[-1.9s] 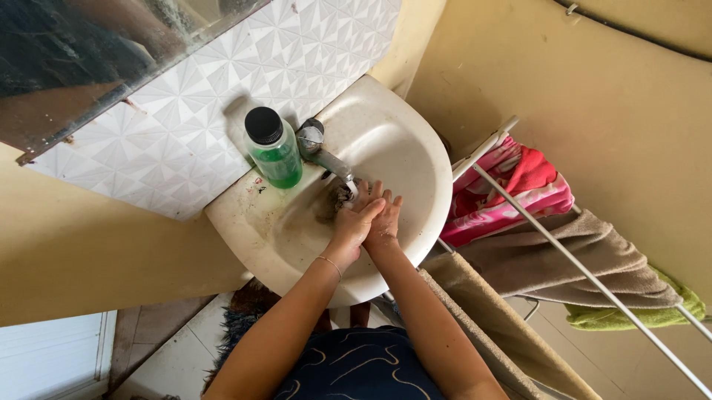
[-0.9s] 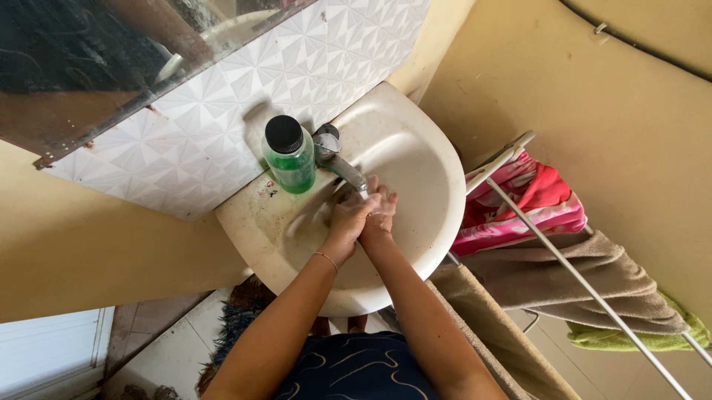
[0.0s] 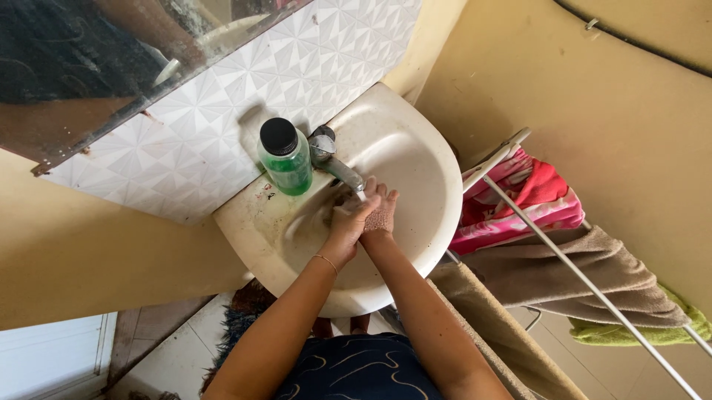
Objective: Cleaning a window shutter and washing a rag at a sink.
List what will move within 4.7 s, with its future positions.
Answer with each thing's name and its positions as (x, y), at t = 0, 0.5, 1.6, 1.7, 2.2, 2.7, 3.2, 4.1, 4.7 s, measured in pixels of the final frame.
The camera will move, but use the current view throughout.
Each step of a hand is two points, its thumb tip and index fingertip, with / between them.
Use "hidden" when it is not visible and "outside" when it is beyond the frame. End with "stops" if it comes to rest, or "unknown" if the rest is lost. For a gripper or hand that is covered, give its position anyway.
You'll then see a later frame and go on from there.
dark and white patterned rag: hidden hidden (347, 199) hidden hidden hidden hidden (350, 199) (369, 196)
left hand: (376, 200)/(371, 193) (385, 205)/(385, 199) (390, 203)/(381, 189) (388, 207)/(386, 189) (375, 203)/(373, 183) (358, 192)/(365, 183) (375, 203)/(366, 183) (362, 203)/(345, 186) (350, 194)/(368, 196)
right hand: (351, 211)/(363, 185) (366, 214)/(372, 189) (370, 181)/(379, 162) (370, 177)/(381, 160) (371, 179)/(385, 160) (357, 202)/(368, 167) (365, 209)/(362, 181) (355, 220)/(352, 198) (361, 189)/(379, 191)

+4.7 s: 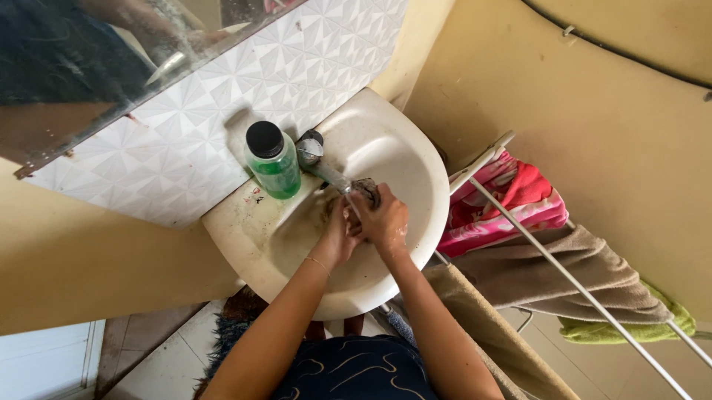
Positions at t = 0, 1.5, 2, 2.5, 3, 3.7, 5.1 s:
left hand: (342, 199)/(360, 201) (346, 189)/(372, 196) (354, 192)/(371, 197) (343, 196)/(363, 199) (345, 199)/(360, 204) (374, 190)/(379, 186) (361, 199)/(343, 185)
right hand: (352, 194)/(370, 195) (351, 192)/(355, 201) (353, 189)/(360, 188) (352, 196)/(353, 195) (348, 190)/(349, 199) (371, 191)/(374, 151) (334, 202)/(339, 171)

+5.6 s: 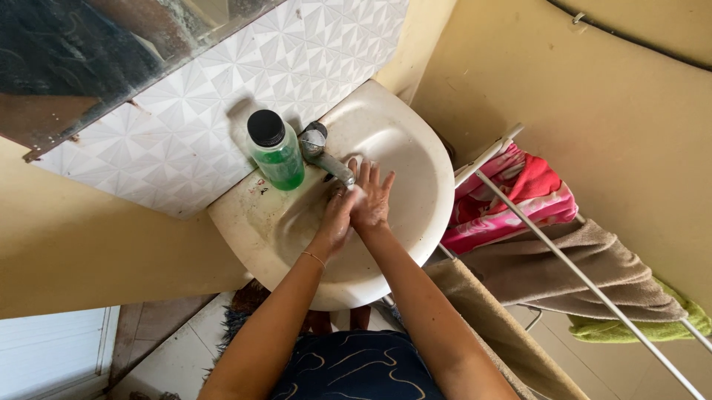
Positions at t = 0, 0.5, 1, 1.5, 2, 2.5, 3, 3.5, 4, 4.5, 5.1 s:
left hand: (354, 189)/(359, 178) (367, 199)/(357, 186) (369, 200)/(347, 172) (366, 201)/(352, 169) (360, 196)/(352, 186) (369, 201)/(350, 172) (370, 201)/(351, 174) (368, 202)/(345, 179) (368, 201)/(356, 180) (365, 198)/(350, 180) (357, 195)/(359, 177)
right hand: (348, 202)/(354, 158) (351, 217)/(351, 179) (352, 205)/(344, 173) (353, 208)/(343, 181) (352, 203)/(343, 177) (359, 211)/(349, 178) (344, 216)/(342, 182) (350, 211)/(344, 180) (351, 206)/(345, 178) (350, 205)/(346, 178) (355, 199)/(347, 176)

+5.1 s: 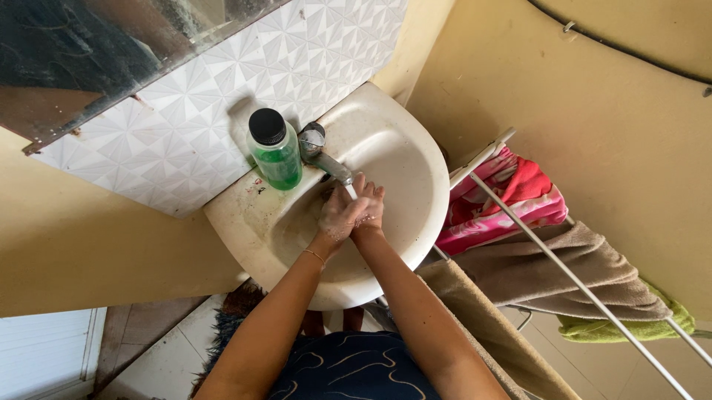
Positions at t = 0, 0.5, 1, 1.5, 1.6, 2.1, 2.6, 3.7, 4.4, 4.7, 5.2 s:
left hand: (353, 196)/(356, 178) (368, 205)/(345, 183) (369, 210)/(355, 178) (368, 209)/(358, 176) (369, 208)/(351, 176) (368, 206)/(355, 175) (364, 197)/(343, 185) (369, 199)/(352, 176) (336, 194)/(338, 190) (350, 206)/(343, 193) (342, 188)/(359, 191)
right hand: (351, 200)/(343, 177) (343, 203)/(342, 179) (340, 194)/(351, 175) (354, 193)/(356, 163) (353, 193)/(353, 159) (349, 183)/(351, 146) (345, 183)/(348, 149) (339, 181)/(344, 152) (352, 199)/(353, 196) (361, 208)/(368, 194) (353, 208)/(361, 194)

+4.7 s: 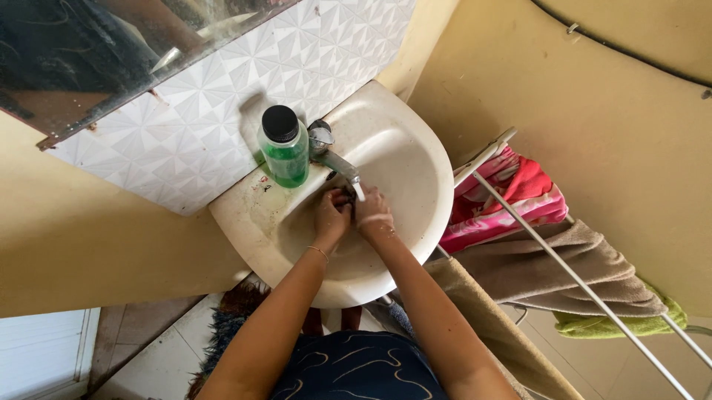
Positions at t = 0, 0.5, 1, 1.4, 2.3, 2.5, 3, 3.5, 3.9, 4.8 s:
dark and white patterned rag: (347, 200) (352, 205) (351, 213) (354, 211) (356, 204) (353, 207) (369, 236) (376, 246) (361, 228) (359, 219)
left hand: (348, 204)/(341, 191) (341, 186)/(357, 189) (336, 188)/(352, 188) (342, 189)/(344, 195) (356, 211)/(350, 195) (350, 197)/(355, 204) (350, 203)/(355, 201) (371, 211)/(376, 222) (355, 201)/(355, 210) (339, 182)/(352, 182)
right hand: (359, 206)/(366, 191) (352, 206)/(359, 191) (350, 193)/(345, 190) (354, 191)/(355, 192) (356, 196)/(356, 197) (358, 183)/(353, 201) (350, 181)/(369, 169) (341, 156)/(313, 130) (344, 163)/(334, 143) (326, 157)/(327, 148)

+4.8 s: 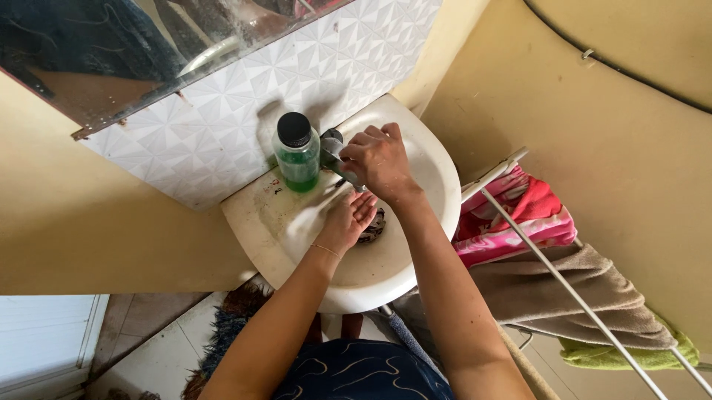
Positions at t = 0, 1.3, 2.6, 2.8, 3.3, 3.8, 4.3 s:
left hand: (352, 191)/(365, 192) (357, 195)/(370, 189) (394, 187)/(387, 185) (400, 192)/(389, 185) (400, 196)/(392, 192) (402, 200)/(395, 195) (407, 204)/(401, 196)
right hand: (342, 166)/(344, 157) (368, 180)/(372, 179) (378, 179)/(374, 136) (381, 179)/(378, 136) (388, 187)/(385, 143) (392, 191)/(386, 150) (389, 189)/(386, 149)

